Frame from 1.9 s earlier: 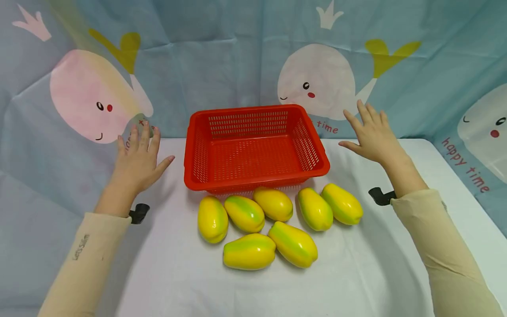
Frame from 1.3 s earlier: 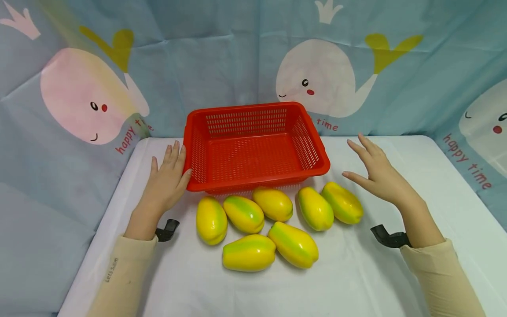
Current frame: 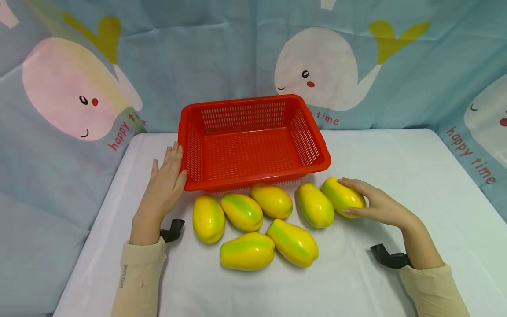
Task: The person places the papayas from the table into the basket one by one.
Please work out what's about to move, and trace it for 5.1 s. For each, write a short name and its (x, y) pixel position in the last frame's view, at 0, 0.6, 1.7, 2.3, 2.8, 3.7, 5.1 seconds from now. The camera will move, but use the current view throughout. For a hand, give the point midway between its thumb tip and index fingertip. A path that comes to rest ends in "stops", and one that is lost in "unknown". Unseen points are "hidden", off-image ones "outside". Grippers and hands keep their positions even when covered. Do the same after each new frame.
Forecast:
yellow-green papaya: (343, 197) (343, 196) (347, 190) (350, 184) (355, 168) (317, 148) (285, 147)
right hand: (339, 197) (336, 197) (342, 189) (345, 183) (350, 168) (313, 147) (275, 145)

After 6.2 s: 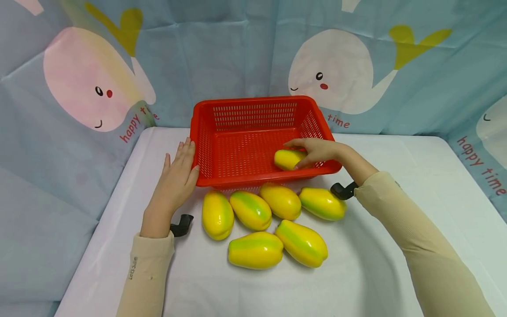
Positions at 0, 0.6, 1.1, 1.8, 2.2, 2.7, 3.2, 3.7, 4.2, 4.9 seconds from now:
right hand: (285, 157) (296, 147) (329, 163) (344, 186) (337, 190) (325, 197) (322, 199) (320, 200) (319, 201) unknown

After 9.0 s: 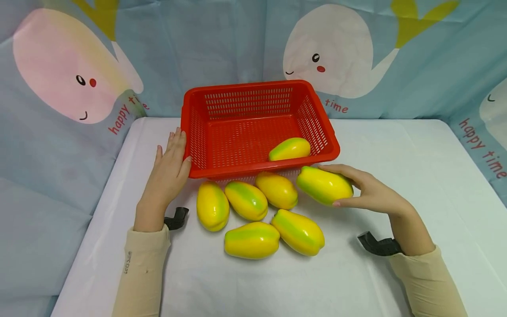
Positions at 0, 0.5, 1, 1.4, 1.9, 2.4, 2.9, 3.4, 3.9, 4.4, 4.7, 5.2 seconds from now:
yellow-green papaya: (325, 186) (318, 180) (303, 166) (283, 153) (266, 143) (252, 139) (249, 146) (249, 148) (252, 153) (247, 156) stops
right hand: (323, 187) (318, 181) (303, 167) (282, 152) (263, 140) (245, 136) (241, 144) (240, 146) (246, 147) (246, 146) (251, 140) (291, 163)

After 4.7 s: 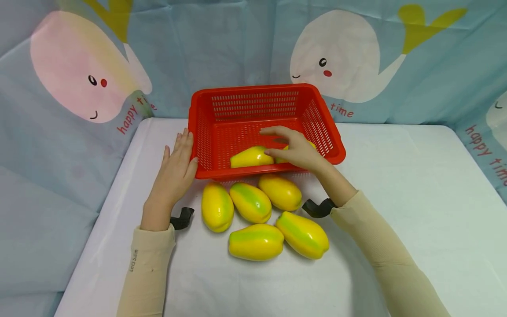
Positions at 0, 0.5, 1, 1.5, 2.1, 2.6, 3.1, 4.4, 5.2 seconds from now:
right hand: (258, 142) (297, 166) (317, 205) (310, 236) (307, 235) (306, 233) (305, 234) (301, 236) (300, 238)

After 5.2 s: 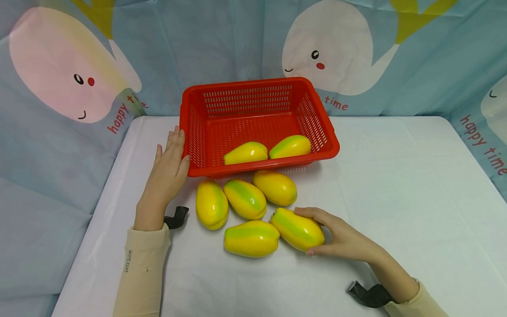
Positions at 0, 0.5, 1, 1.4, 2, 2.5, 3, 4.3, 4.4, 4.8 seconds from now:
yellow-green papaya: (298, 230) (299, 229) (305, 227) (307, 216) (300, 182) (284, 143) (273, 134) (265, 134) stops
right hand: (295, 234) (296, 232) (303, 229) (309, 217) (305, 183) (287, 141) (274, 130) (261, 129) stops

